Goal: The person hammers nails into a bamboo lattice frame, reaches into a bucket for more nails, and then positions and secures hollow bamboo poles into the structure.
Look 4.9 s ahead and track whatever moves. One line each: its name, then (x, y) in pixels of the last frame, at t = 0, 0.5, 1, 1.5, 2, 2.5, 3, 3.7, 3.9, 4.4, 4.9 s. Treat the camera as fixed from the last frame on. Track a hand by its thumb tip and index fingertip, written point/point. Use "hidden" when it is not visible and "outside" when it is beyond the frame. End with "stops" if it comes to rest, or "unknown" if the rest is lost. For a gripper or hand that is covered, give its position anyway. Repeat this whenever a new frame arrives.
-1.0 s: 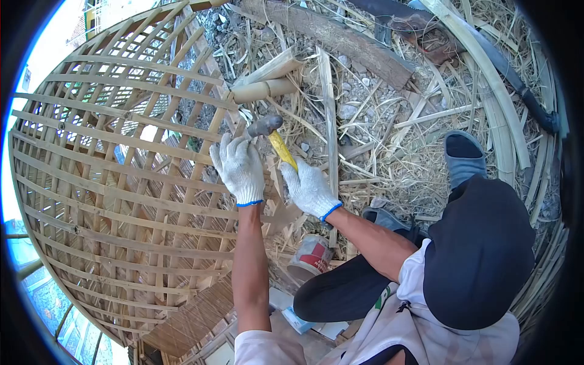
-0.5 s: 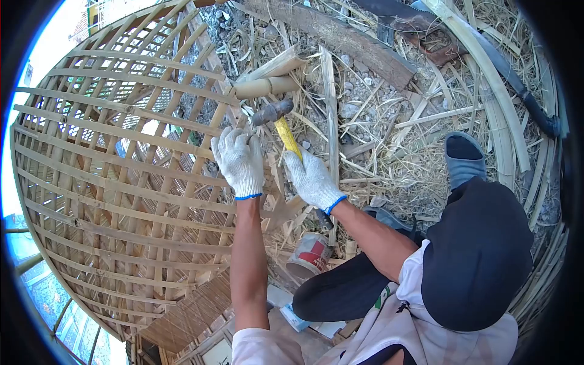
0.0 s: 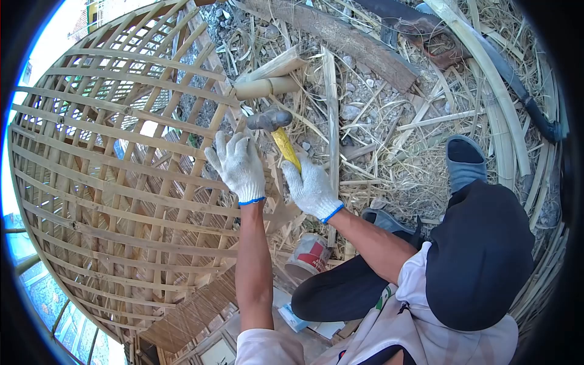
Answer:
hammer with yellow handle: (285, 145) (286, 150) (297, 135) (301, 131) (278, 139) (272, 123) (266, 124) (282, 138) (276, 130) (248, 115) (246, 116)
left hand: (249, 142)/(246, 139) (248, 144)/(247, 137) (237, 130)/(231, 121) (235, 123)/(217, 106) (229, 115)/(214, 117) (226, 112)/(212, 119) (227, 113)/(213, 119) (226, 107)/(213, 113) (223, 114)/(213, 118) stops
right hand: (285, 164)/(291, 163) (290, 167)/(296, 170) (299, 153)/(299, 161) (301, 147)/(305, 157) (283, 158)/(287, 164) (278, 146)/(285, 148) (277, 143)/(291, 150) (285, 150)/(295, 164) (285, 151)/(295, 157) (249, 139)/(253, 135) (243, 140)/(246, 137)

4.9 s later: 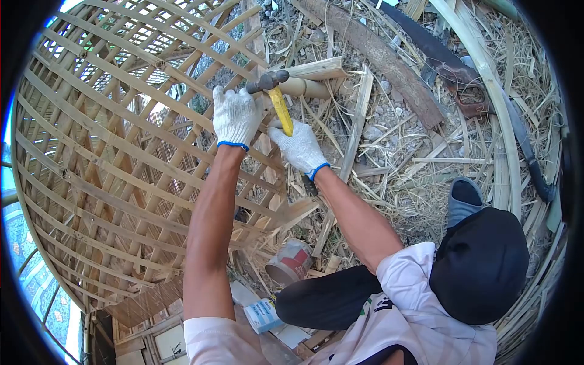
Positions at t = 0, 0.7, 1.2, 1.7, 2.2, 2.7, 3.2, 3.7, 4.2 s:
hammer with yellow handle: (280, 109) (292, 105) (297, 143) (316, 145) (308, 152) (317, 165) (299, 154) (346, 161) (301, 162)
right hand: (271, 131)/(273, 130) (280, 126)/(281, 124) (301, 164)/(312, 164) (308, 159)/(312, 159) (305, 167)/(310, 164) (308, 177)/(309, 176) (302, 167)/(307, 165) (314, 181)/(313, 187) (299, 175)/(307, 178)

